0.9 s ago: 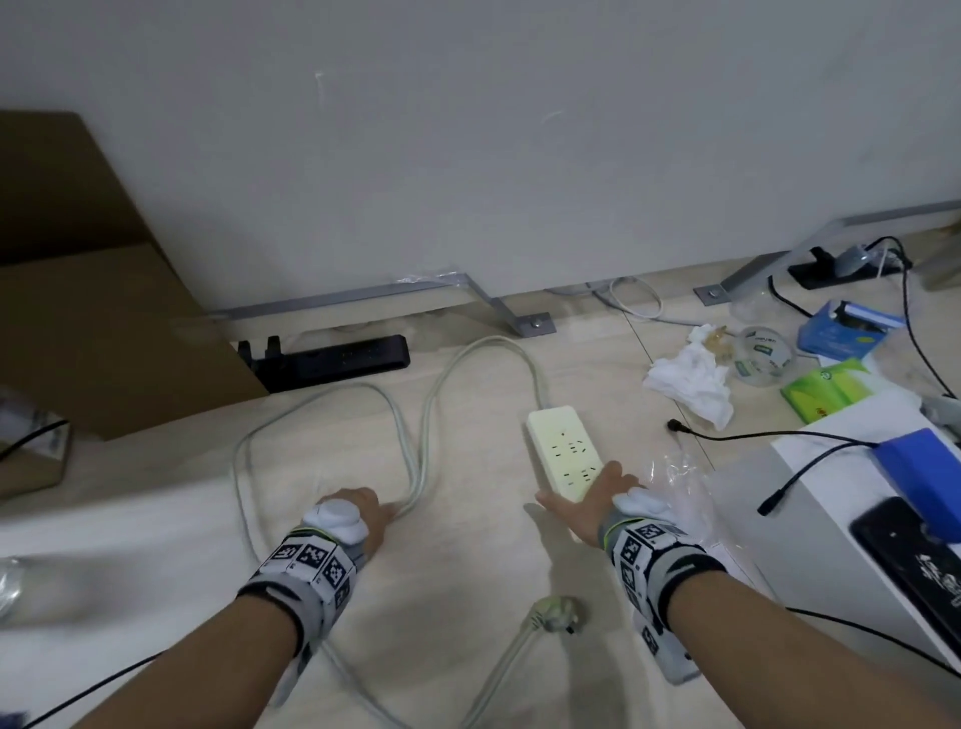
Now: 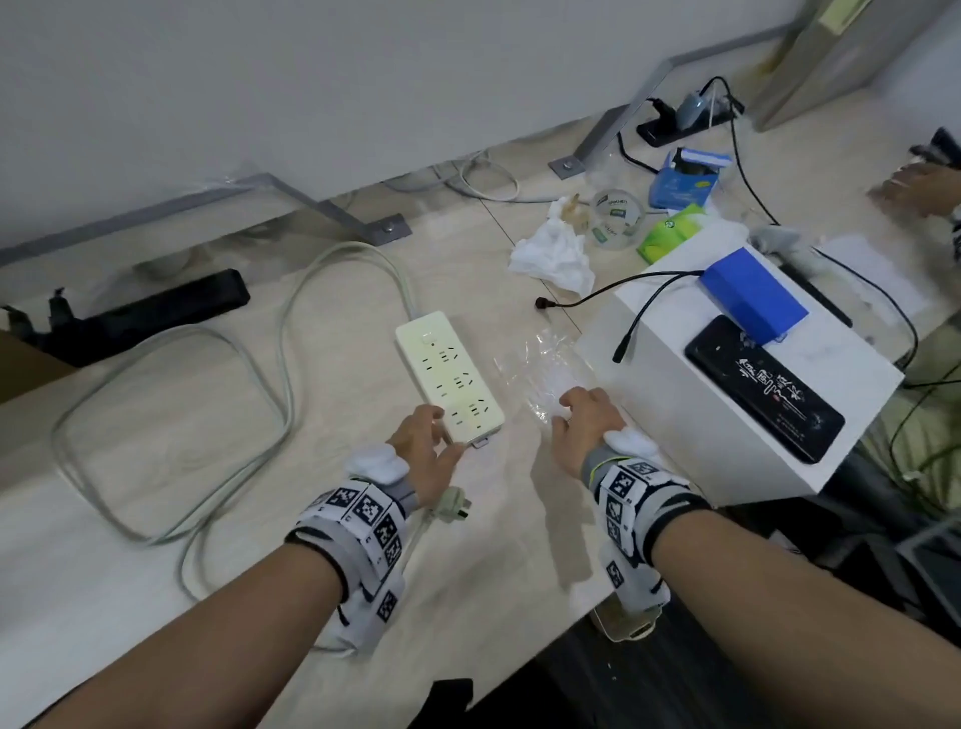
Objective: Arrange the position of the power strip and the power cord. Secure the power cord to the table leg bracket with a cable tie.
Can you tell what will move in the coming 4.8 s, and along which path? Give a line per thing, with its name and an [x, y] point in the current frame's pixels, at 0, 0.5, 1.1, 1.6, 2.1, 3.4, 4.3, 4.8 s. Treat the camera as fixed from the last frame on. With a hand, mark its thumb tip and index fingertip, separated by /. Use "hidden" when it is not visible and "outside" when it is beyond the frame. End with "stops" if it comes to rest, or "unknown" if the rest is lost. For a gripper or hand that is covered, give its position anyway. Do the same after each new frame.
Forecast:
grey-white power cord: [285, 361] [292, 360] [299, 290] stops
white cable tie: hidden hidden [401, 164] [387, 219] [377, 263] [364, 258] hidden hidden
left hand: [464, 441]/[442, 411] [439, 532]/[429, 510] [373, 321]/[367, 300] [326, 290]/[338, 297] [322, 285]/[339, 292] [337, 259]/[342, 270] [317, 246]/[331, 244] [315, 240]/[328, 253]
right hand: [558, 415]/[565, 401] [545, 383]/[550, 384] [404, 174]/[404, 179] [396, 198]/[389, 196] [415, 202]/[414, 195] [397, 262]/[392, 260] [375, 214]/[374, 221] [367, 207]/[367, 219]

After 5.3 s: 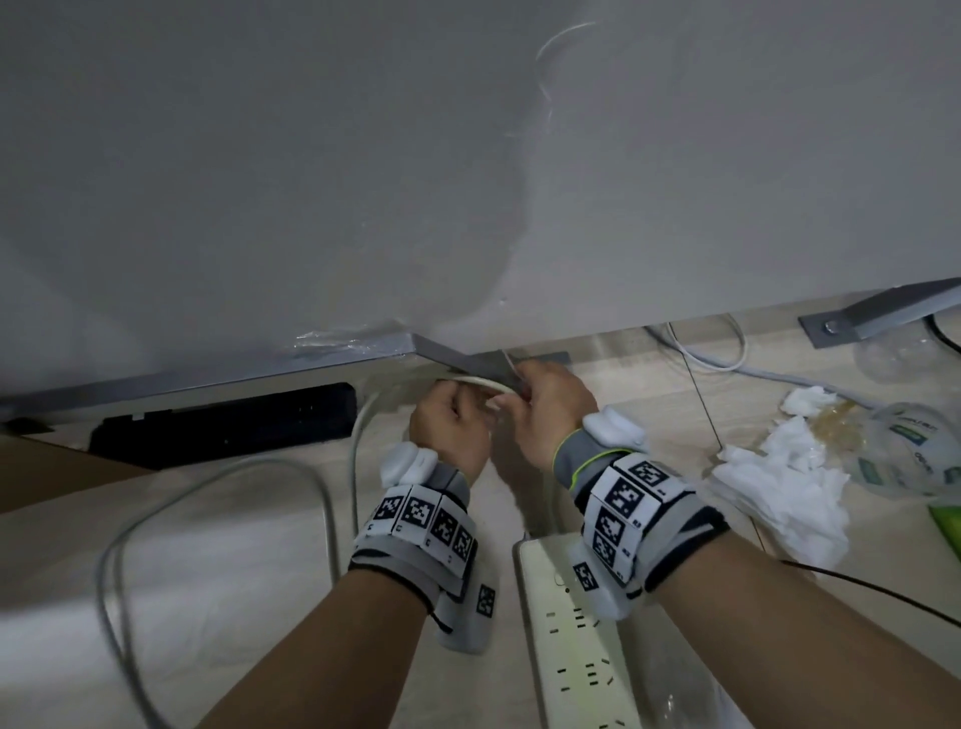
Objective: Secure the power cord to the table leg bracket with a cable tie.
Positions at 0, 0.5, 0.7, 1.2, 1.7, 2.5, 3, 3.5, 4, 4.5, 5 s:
grey-white power cord: [375, 400] [433, 398] [428, 395] [389, 401] [389, 401] [389, 401] [389, 401] [389, 401] [401, 413] [422, 405] [407, 389]
white cable tie: [510, 364] [523, 363] [528, 363] [523, 376] [515, 395] [515, 383] [508, 375] stops
left hand: [466, 386]/[487, 395] [479, 386]/[494, 388] [502, 389]/[509, 396] [502, 390]/[513, 397] [497, 404]/[508, 412] [502, 401]/[514, 408] [508, 415]/[516, 431] [507, 399]/[500, 408] [447, 390]/[457, 388] [480, 362]/[485, 374] [503, 377]/[519, 402]
right hand: [498, 392]/[506, 381] [519, 358]/[527, 363] [536, 363]/[537, 367] [523, 386]/[527, 391] [527, 365]/[524, 389] [512, 378]/[513, 396] [501, 395]/[508, 417] [513, 388]/[516, 414] [518, 393]/[512, 414] [519, 421]/[497, 391] [524, 415]/[518, 420]

